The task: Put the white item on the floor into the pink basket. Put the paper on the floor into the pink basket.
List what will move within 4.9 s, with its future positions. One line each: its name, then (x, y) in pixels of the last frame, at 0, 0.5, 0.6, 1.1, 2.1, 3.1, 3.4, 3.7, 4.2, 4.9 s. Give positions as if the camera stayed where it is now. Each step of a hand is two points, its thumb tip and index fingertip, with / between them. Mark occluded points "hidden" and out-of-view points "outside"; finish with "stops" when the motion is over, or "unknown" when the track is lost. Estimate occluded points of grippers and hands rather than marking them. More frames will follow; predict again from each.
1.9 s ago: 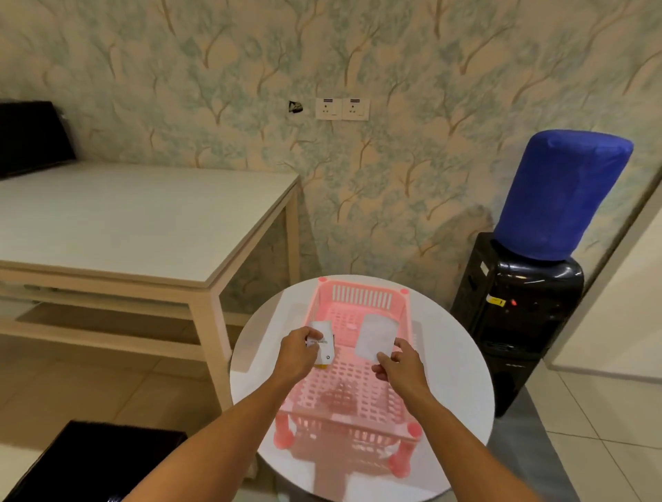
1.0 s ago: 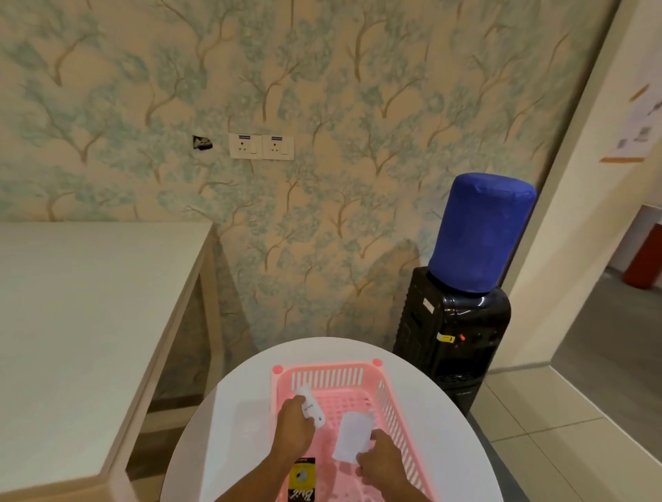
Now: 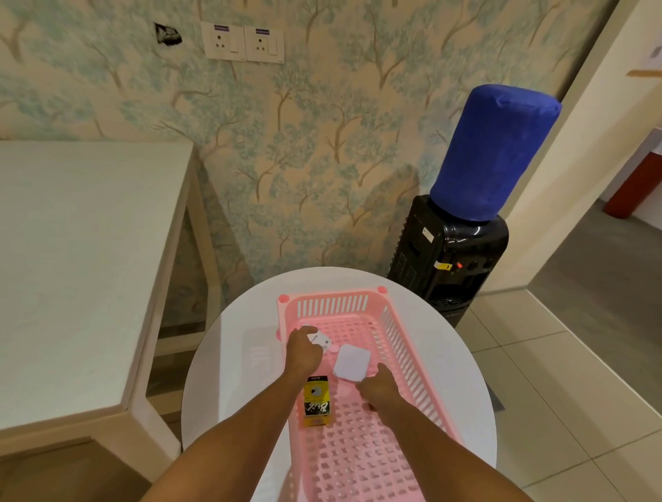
left hand: (318, 350)/(314, 332) (319, 373)/(318, 356) (324, 388)/(323, 369) outside/(355, 489) outside outside outside outside outside outside
right hand: (358, 388)/(377, 366) (368, 403)/(373, 384) (378, 413)/(379, 394) outside/(449, 492) outside outside outside outside outside outside

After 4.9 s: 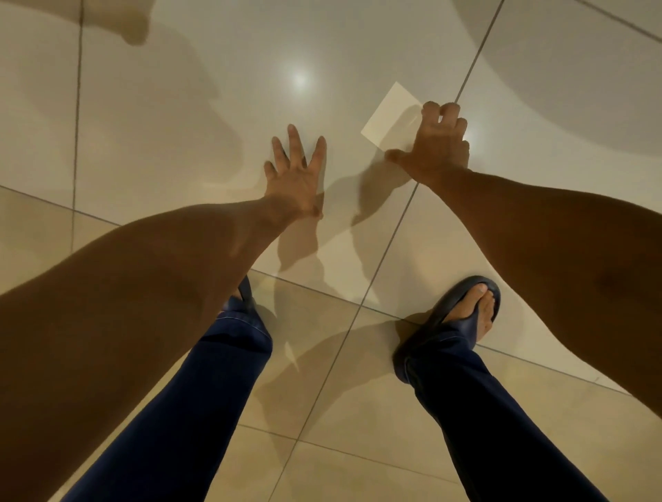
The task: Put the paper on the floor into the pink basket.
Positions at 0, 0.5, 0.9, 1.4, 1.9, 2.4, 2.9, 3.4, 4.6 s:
cream rectangular paper: (399, 123) (402, 137) (449, 127) hidden hidden hidden hidden hidden hidden
left hand: (322, 216)/(316, 139) (319, 209)/(318, 133) (374, 273)/(309, 136) unknown
right hand: (387, 158)/(428, 114) (399, 146)/(420, 134) (439, 131)/(464, 128) unknown

